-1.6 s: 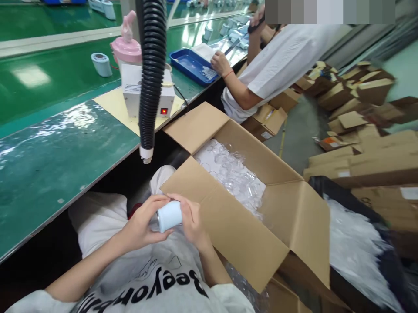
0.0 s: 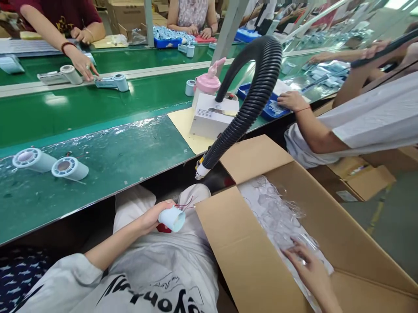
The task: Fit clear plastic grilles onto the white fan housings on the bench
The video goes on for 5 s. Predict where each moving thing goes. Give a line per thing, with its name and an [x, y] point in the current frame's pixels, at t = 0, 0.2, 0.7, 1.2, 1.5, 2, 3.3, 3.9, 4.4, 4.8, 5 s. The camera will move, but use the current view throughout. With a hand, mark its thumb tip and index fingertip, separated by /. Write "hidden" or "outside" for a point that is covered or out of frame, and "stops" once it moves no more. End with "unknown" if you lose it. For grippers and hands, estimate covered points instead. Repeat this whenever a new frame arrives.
white fan housing: [172, 219] [174, 221] [173, 214] [176, 217] [177, 221] [183, 205] [180, 216] [176, 221] [176, 222] [175, 217] [174, 217]
clear plastic grille: [297, 250] [229, 235] [191, 214] [193, 224] [194, 224] [199, 212] [196, 218] [192, 222] [193, 223] [192, 219] [190, 221]
left hand: [178, 203]/[176, 210] [181, 205]/[180, 211] [180, 231]/[183, 208] [178, 231]/[185, 202] [175, 243]/[187, 205] [181, 220]/[187, 188] [175, 237]/[190, 202] [170, 241]/[188, 206] [170, 241]/[187, 208] [172, 236]/[182, 204] [173, 235]/[181, 202]
right hand: [280, 248]/[285, 252] [229, 242]/[227, 224] [184, 217]/[186, 225] [184, 232]/[183, 215] [186, 236]/[186, 215] [191, 220]/[194, 203] [190, 229]/[189, 208] [194, 214]/[188, 213] [191, 203]/[179, 220] [191, 211]/[184, 218] [186, 229]/[182, 219]

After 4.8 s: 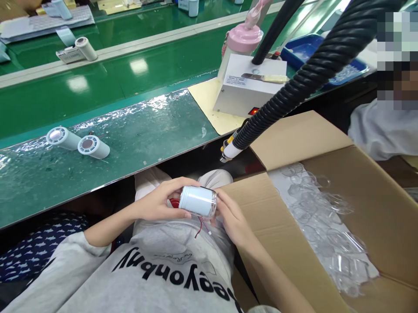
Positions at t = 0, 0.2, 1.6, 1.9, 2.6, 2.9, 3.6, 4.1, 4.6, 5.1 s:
white fan housing: [197, 201] [196, 201] hidden [126, 69] stops
white fan housing: [93, 146] [93, 146] [93, 146] [93, 146] [145, 167] [184, 199] [196, 198] [195, 202] [197, 205] [198, 207]
clear plastic grille: hidden hidden hidden hidden [242, 198] [207, 185] [212, 204] [213, 209] [215, 206] [214, 210]
right hand: [213, 195]/[204, 202] [207, 213]/[205, 204] [314, 204]/[316, 207] unknown

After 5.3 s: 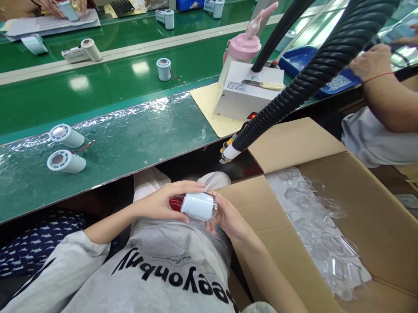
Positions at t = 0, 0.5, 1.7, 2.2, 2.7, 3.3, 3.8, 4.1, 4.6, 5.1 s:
white fan housing: [198, 206] [196, 200] hidden [131, 73] stops
white fan housing: [66, 162] [66, 162] [66, 162] [66, 162] [124, 174] [184, 188] [190, 192] [192, 196] [193, 201] [193, 202]
clear plastic grille: hidden hidden hidden hidden [253, 192] [205, 192] [206, 200] [208, 203] [211, 201] [209, 206]
left hand: [190, 227]/[208, 191] [195, 215]/[201, 186] unknown
right hand: [215, 191]/[202, 199] [202, 223]/[211, 189] [317, 196]/[317, 195] unknown

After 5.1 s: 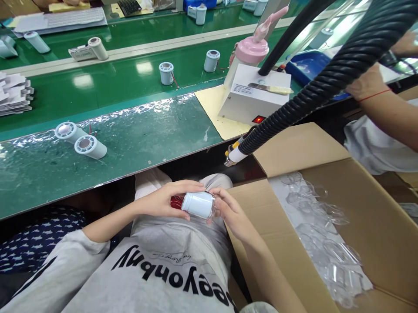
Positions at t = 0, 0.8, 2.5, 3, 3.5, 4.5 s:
white fan housing: [198, 204] [198, 207] [153, 68] [179, 67] stops
white fan housing: [90, 146] [90, 146] [90, 146] [90, 146] [147, 170] [192, 196]
clear plastic grille: hidden hidden hidden hidden [254, 205] [210, 201]
left hand: [191, 222]/[208, 190] [190, 223]/[209, 195] [173, 90]/[167, 93] [97, 131]/[84, 135] [154, 158]/[160, 164] [195, 215]/[206, 187]
right hand: [213, 196]/[207, 197] [211, 189]/[199, 199] [308, 233]/[305, 227] unknown

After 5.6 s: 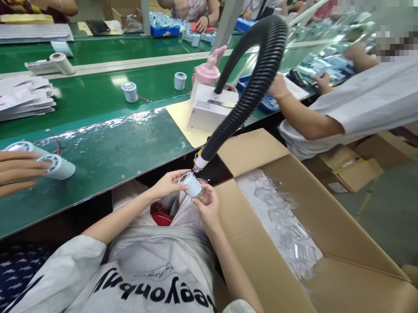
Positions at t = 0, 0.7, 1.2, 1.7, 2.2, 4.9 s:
white fan housing: [190, 184] [181, 195] [175, 210] [173, 213] [173, 213] [108, 91]
white fan housing: [57, 167] [57, 167] [57, 167] [57, 167] [57, 167] [100, 181]
clear plastic grille: [204, 193] [195, 202] [192, 212] [189, 215] [190, 215] hidden
left hand: [191, 189]/[193, 172] [175, 213]/[181, 183] [169, 231]/[184, 196] [167, 233]/[183, 199] [166, 232]/[182, 199] [111, 162]/[115, 175]
right hand: [191, 199]/[200, 187] [185, 212]/[188, 194] [185, 224]/[186, 200] [189, 208]/[184, 205] [188, 195]/[175, 217] [212, 200]/[199, 189]

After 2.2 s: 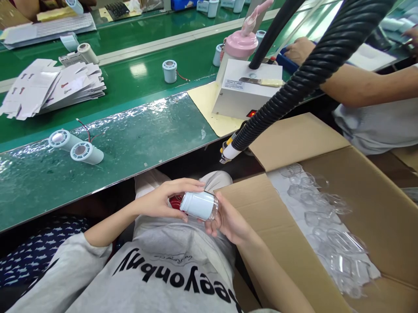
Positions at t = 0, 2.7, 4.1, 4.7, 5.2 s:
white fan housing: [197, 205] [130, 72] stops
white fan housing: [87, 153] [124, 168] [187, 193] [189, 200] [189, 202]
clear plastic grille: hidden [237, 191] [208, 201] [211, 200] [209, 206]
left hand: [189, 223]/[207, 192] [134, 150]/[138, 163] [191, 211]/[197, 179] [190, 219]/[203, 183] [187, 220]/[203, 186]
right hand: [213, 187]/[197, 208] [241, 194]/[226, 182] [199, 211]/[199, 193] [205, 209]/[204, 189] [209, 195]/[203, 197]

